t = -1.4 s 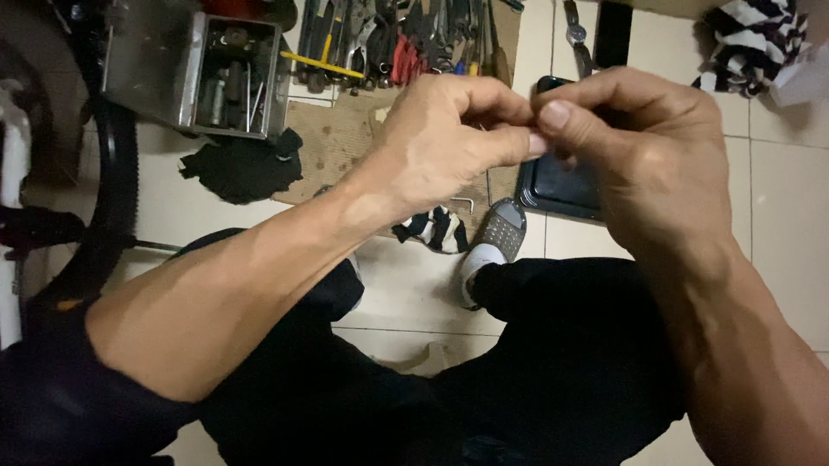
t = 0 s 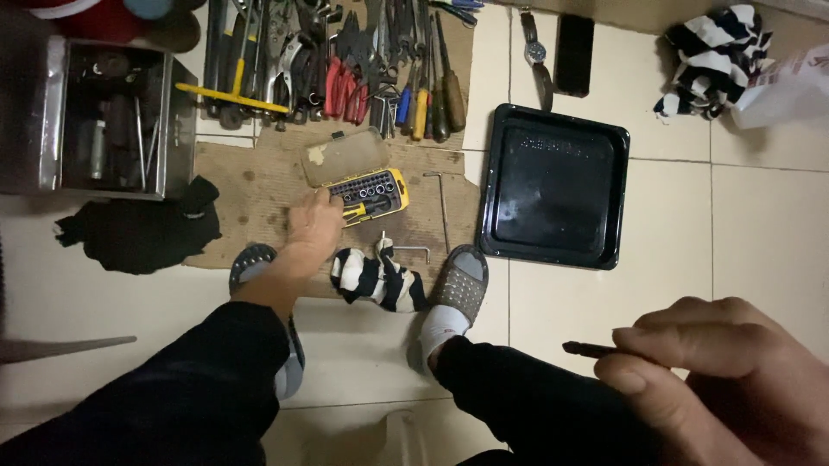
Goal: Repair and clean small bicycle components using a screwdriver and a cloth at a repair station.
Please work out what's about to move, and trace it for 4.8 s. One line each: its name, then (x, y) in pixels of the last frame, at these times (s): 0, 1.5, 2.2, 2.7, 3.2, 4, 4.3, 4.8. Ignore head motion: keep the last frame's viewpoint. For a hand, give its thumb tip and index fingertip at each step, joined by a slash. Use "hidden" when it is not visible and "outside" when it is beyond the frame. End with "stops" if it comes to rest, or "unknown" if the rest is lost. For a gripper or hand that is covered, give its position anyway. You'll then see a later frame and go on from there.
long dark screwdriver bit: (601, 352) (597, 357) (602, 359) (577, 318) (576, 320) (580, 326) (589, 331) (588, 332)
left hand: (332, 220)/(333, 206) (369, 209)/(388, 203) (378, 208)/(394, 201) (362, 210)/(365, 201) (369, 217)/(379, 208) (385, 212)/(385, 220) (383, 214)/(384, 210) (376, 226)/(382, 216)
right hand: (603, 369)/(627, 339) (620, 370)/(615, 357) (620, 346)/(684, 412) (606, 321)/(610, 296) (610, 327)/(616, 301) (614, 346)/(611, 319) (624, 348)/(620, 314) (625, 338)/(622, 311)

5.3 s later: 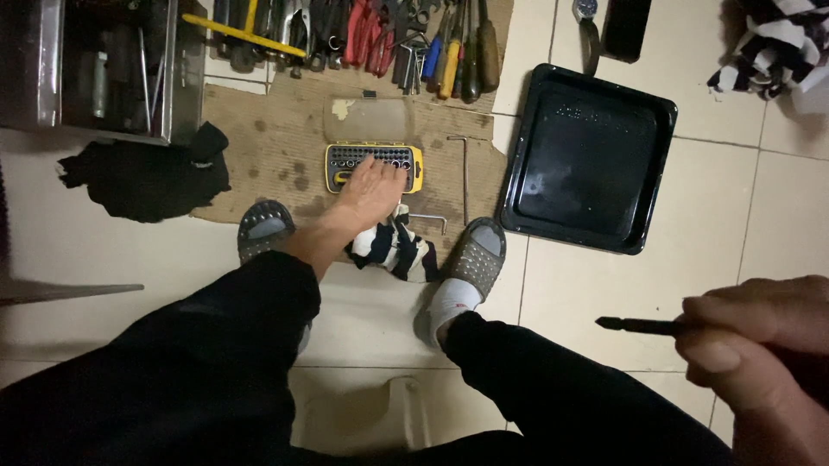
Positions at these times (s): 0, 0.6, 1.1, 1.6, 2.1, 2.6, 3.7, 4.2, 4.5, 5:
yellow and black screwdriver handle: (354, 179) (414, 218) hidden hidden hidden hidden hidden hidden hidden hidden
long dark screwdriver bit: (641, 326) (627, 340) (609, 356) (599, 397) (640, 453) outside outside outside outside outside
left hand: (384, 186)/(396, 180) (440, 136)/(444, 137) (533, 315)/(526, 317) (546, 393)/(529, 379) (592, 465)/(609, 435) outside outside/(499, 427) outside outside/(500, 437) outside
right hand: (692, 342)/(691, 303) (701, 280)/(691, 285) (670, 335)/(671, 344) (636, 366)/(636, 364) (689, 426)/(682, 418) outside outside outside outside/(495, 461) outside

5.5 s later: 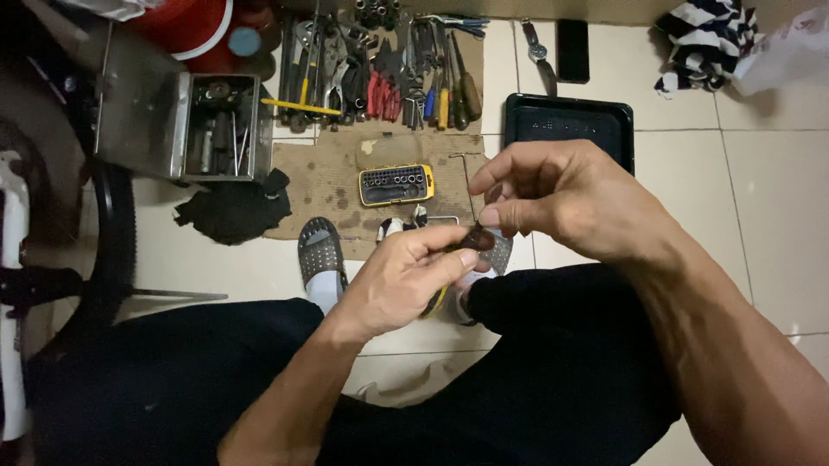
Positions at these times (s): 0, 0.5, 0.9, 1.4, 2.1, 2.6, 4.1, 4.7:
yellow and black screwdriver handle: (453, 265) (442, 280) (442, 281) (446, 279) (452, 255) (448, 269) (455, 264) (445, 243)
long dark screwdriver bit: (483, 220) (487, 211) (488, 205) (492, 199) (495, 200) (498, 200) (494, 198) (488, 185)
left hand: (471, 254)/(493, 249) (471, 248)/(484, 260) (466, 246)/(490, 248) (468, 243)/(495, 246) (464, 238)/(483, 220) (465, 243)/(489, 232) (470, 240)/(496, 236) (465, 236)/(474, 215)
right hand: (483, 218)/(470, 198) (483, 206)/(477, 192) (483, 209)/(480, 202) (481, 204)/(480, 213) (531, 152)/(525, 146) (510, 188)/(499, 183) (495, 173)/(503, 197) (511, 180)/(501, 168)

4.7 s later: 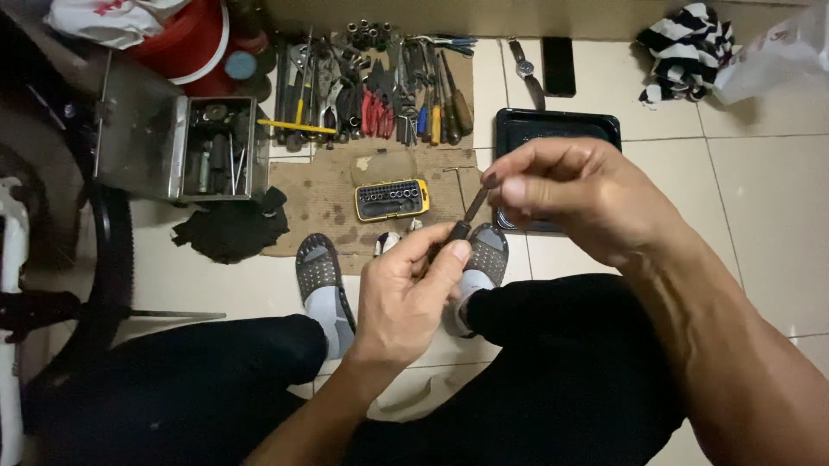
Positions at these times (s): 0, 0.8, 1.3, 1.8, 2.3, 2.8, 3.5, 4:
yellow and black screwdriver handle: (440, 256) (438, 255) (440, 256) (437, 255) (434, 258) (427, 270) (431, 258) (426, 261)
long dark screwdriver bit: (479, 199) (481, 195) (486, 197) (486, 203) (483, 206) (495, 224) hidden hidden
left hand: (459, 249)/(467, 228) (466, 246)/(464, 228) (469, 249)/(466, 233) (471, 257)/(458, 236) (471, 258)/(460, 234) (461, 259)/(464, 246) (454, 247)/(454, 240) (449, 250)/(446, 242)
right hand: (501, 194)/(491, 183) (471, 226)/(463, 224) (475, 215)/(474, 214) (481, 222)/(468, 205) (477, 216)/(478, 213) (502, 212)/(511, 210) (516, 178)/(520, 183) (497, 190)/(501, 199)

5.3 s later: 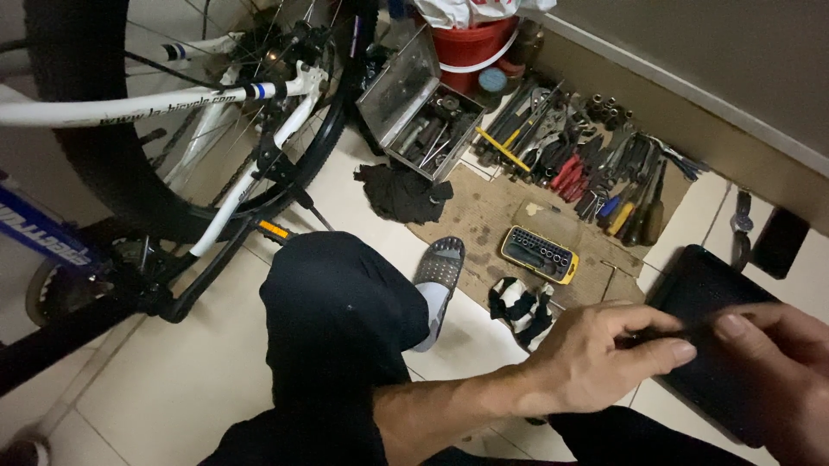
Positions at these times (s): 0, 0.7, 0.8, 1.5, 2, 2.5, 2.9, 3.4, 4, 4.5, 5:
yellow and black screwdriver handle: (635, 342) (614, 369) (612, 373) (611, 381) (622, 379) (624, 386) (624, 369) (624, 347) (612, 381) (615, 373) (635, 331)
long dark screwdriver bit: (697, 329) (706, 332) (708, 332) (723, 337) (723, 329) (710, 334) (702, 337) (693, 340) hidden hidden hidden
left hand: (686, 350)/(682, 335) (665, 345)/(675, 339) (671, 342)/(688, 346) (670, 348)/(693, 380) (681, 345)/(700, 371) (681, 350)/(694, 367) (685, 353)/(691, 365) (683, 352)/(681, 353) (671, 341)/(684, 361) (666, 329)/(699, 349) (675, 353)/(693, 330)
right hand: (724, 319)/(712, 328) (761, 308)/(749, 318) (761, 317)/(748, 320) (720, 337)/(711, 345) (712, 327)/(709, 342) (710, 328)/(697, 344) (725, 336)/(714, 339) (724, 335)/(706, 335) (819, 320)/(799, 321) (795, 324)/(775, 312) (795, 318)/(777, 307)

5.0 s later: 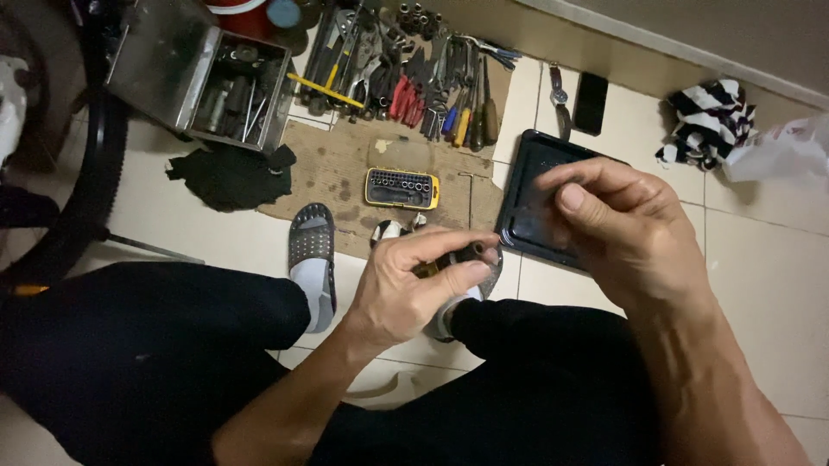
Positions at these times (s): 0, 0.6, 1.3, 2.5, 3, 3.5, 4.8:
yellow and black screwdriver handle: (447, 260) (443, 236) (426, 257) (376, 165) (378, 160) (403, 204) (408, 216)
small black and white striped cloth: (390, 233) (390, 233) (390, 233) (404, 254) (408, 237) (436, 209) (427, 243)
left hand: (482, 268)/(495, 237) (467, 238)/(476, 212) (479, 250)/(485, 254) (382, 166)/(377, 168) (385, 160)/(381, 158) (424, 206)/(420, 214) (417, 216)/(419, 191)
right hand: (559, 197)/(545, 191) (564, 198)/(549, 193) (498, 243)/(481, 235) (423, 270)/(427, 253) (427, 243)/(427, 241) (429, 205)/(431, 199) (416, 215)/(415, 216)

